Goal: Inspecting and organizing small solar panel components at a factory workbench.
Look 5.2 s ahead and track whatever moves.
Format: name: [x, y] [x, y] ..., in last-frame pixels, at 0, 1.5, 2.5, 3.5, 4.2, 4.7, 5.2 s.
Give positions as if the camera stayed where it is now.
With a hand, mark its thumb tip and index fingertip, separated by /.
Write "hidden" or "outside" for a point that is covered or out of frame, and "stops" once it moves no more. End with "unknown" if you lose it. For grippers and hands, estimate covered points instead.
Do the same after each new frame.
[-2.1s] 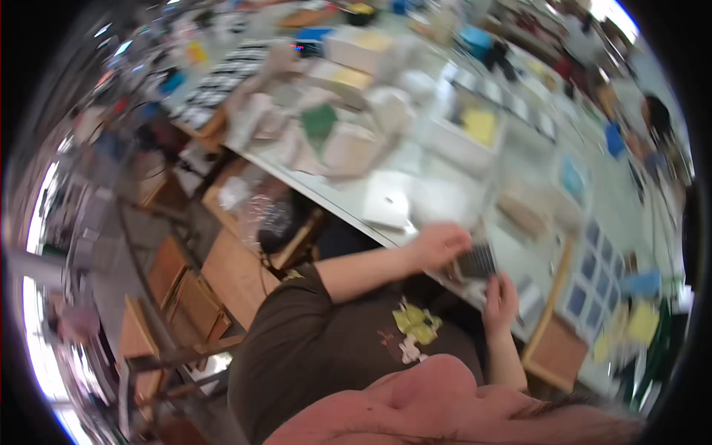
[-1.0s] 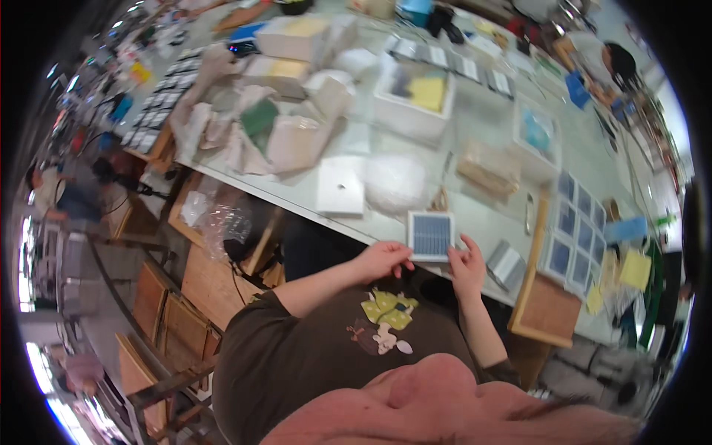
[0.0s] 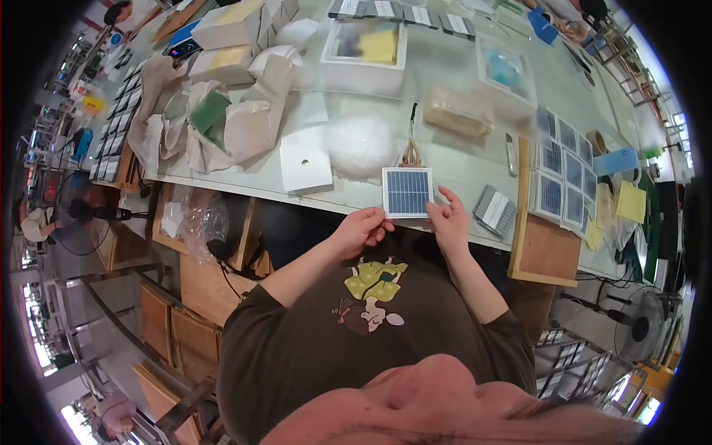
white-bordered blue solar panel: [407, 192] [408, 205] [590, 234] [588, 227] stops
clear glass square: hidden hidden hidden hidden [465, 116] [478, 122] [479, 115]
left hand: [383, 211]/[387, 223] [396, 212]/[396, 227] [395, 234]/[394, 238] [367, 226]/[368, 228] [370, 225]/[370, 226] [352, 186]/[351, 183] [356, 156]/[354, 149]
right hand: [429, 206]/[439, 190] [436, 208]/[443, 198] [598, 247]/[595, 245] [465, 150]/[482, 121] [483, 143]/[486, 128] [505, 129]/[505, 124] [497, 121]/[497, 118]

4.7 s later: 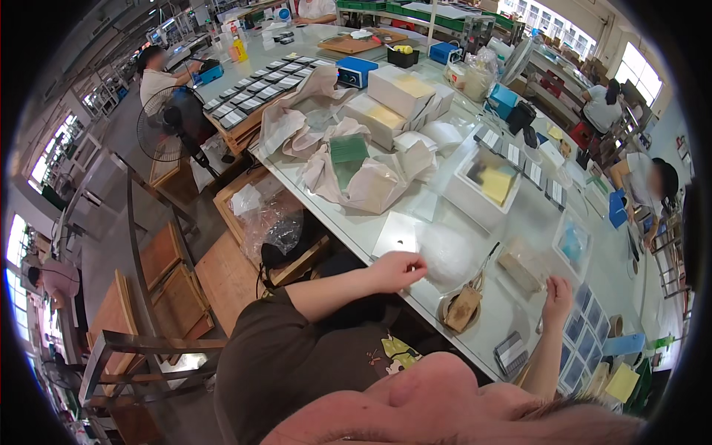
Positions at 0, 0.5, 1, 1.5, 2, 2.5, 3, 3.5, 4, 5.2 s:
clear glass square: [534, 270] [537, 265] [463, 306] [463, 307] [464, 306] [464, 306] [464, 305] [464, 305] [464, 305] hidden
translucent film sheet: hidden hidden hidden hidden [444, 240] [450, 291] [462, 309] [465, 306] [469, 305] [463, 303]
left hand: [424, 274]/[422, 272] [437, 254]/[438, 248] [429, 253]/[433, 250] [437, 249]/[434, 246] [434, 240]/[433, 239] [430, 280]/[443, 285] [448, 301]/[447, 298] [453, 300]/[451, 283] [456, 300]/[454, 284] [433, 319]/[442, 314]
right hand: [551, 283]/[553, 280] [548, 275]/[549, 272] [476, 320]/[482, 316] [473, 321]/[482, 314] [472, 323]/[485, 315] [464, 307]/[471, 292] [463, 318]/[478, 306] [466, 316]/[483, 307] [468, 315]/[484, 307] [511, 348]/[525, 342]

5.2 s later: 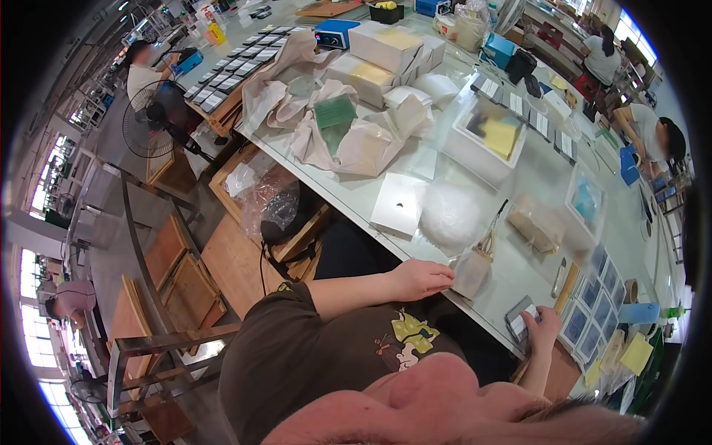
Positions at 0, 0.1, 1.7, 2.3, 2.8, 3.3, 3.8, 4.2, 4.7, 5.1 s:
solar cell with striped gray back and blue front: [523, 318] [523, 319] [529, 324] [484, 283] [474, 275] stops
right hand: [525, 318]/[539, 311] [525, 319]/[539, 312] [538, 318]/[543, 311] [495, 277]/[496, 267] [481, 267]/[482, 258] [480, 266]/[482, 258] [505, 270]/[506, 263] [499, 278]/[498, 267] stops

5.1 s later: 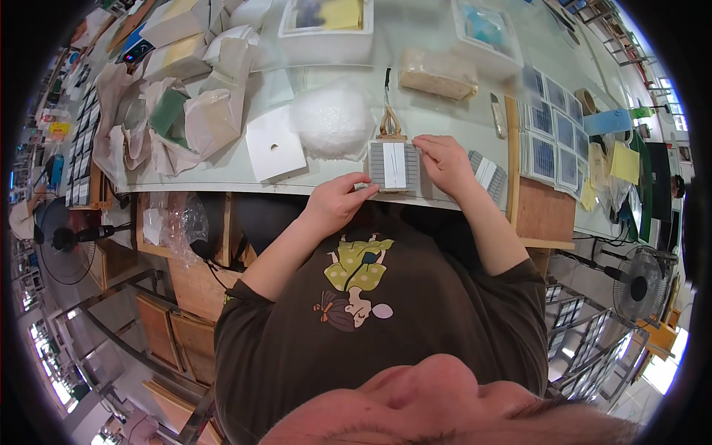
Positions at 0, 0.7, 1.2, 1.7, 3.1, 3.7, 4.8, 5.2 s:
white backing sheet with hole: [275, 144] [275, 144] [275, 144] [275, 144] [275, 144] [271, 152] [395, 161] [395, 162]
left hand: [360, 197]/[376, 188] [364, 196]/[370, 189] [365, 195]/[371, 187] [315, 182]/[310, 168] [334, 195]/[335, 182] [263, 162]/[262, 155] [376, 174]/[364, 181] [377, 177]/[364, 184]
right hand: [427, 153]/[417, 141] [427, 153]/[417, 142] [426, 153]/[416, 142] [436, 155]/[430, 143] [439, 154]/[432, 143] [441, 159]/[437, 150] [410, 174]/[418, 154] [411, 176]/[419, 156]

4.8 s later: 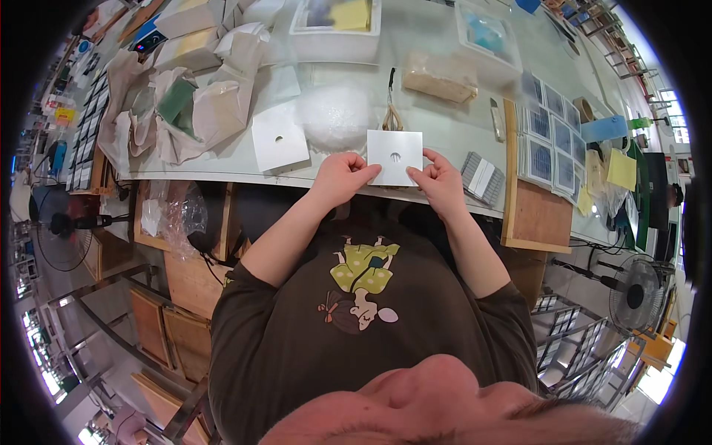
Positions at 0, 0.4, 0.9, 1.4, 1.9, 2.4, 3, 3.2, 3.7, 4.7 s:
left hand: [377, 169]/[365, 177] [378, 173]/[364, 180] [380, 177]/[371, 169] [373, 156]/[380, 145] [371, 149]/[360, 139] [369, 187]/[374, 197] [367, 189]/[369, 197] [369, 190]/[370, 199] [372, 185]/[375, 193] [370, 186]/[369, 195]
right hand: [409, 171]/[418, 153] [410, 173]/[418, 155] [412, 187]/[419, 159] [432, 174]/[430, 161] [422, 173]/[427, 158] [417, 171]/[424, 154] [415, 172]/[422, 155] [417, 173]/[423, 158] [415, 170]/[423, 156] [426, 177]/[423, 167]

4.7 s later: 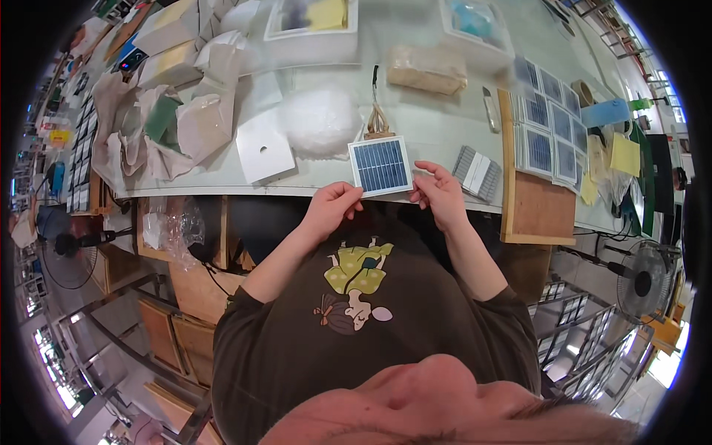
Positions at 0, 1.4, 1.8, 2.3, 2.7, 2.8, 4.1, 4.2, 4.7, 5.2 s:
solar cell with striped gray back and blue front: [380, 166] [571, 168] [581, 141] [578, 152] [582, 180] stops
clear glass square: hidden hidden hidden hidden hidden hidden [446, 77] [447, 87] [387, 161] [378, 154]
translucent film sheet: hidden hidden hidden hidden hidden hidden [297, 108] [281, 111] [291, 167] [347, 184]
left hand: [359, 191]/[359, 200] [351, 199]/[350, 208] [367, 202]/[365, 210] [337, 205]/[339, 213] [334, 208]/[335, 215] [324, 209]/[326, 216] [279, 108]/[283, 107] [260, 103]/[267, 99] [264, 167]/[270, 158] [326, 181]/[329, 180]
right hand: [418, 177]/[414, 166] [584, 181]/[583, 181] [550, 176]/[571, 149] [558, 149]/[566, 129] [429, 113]/[450, 82] [432, 103]/[455, 75] [478, 74]/[472, 71] [479, 72]/[472, 70] [413, 168]/[411, 158] [352, 204]/[352, 168]

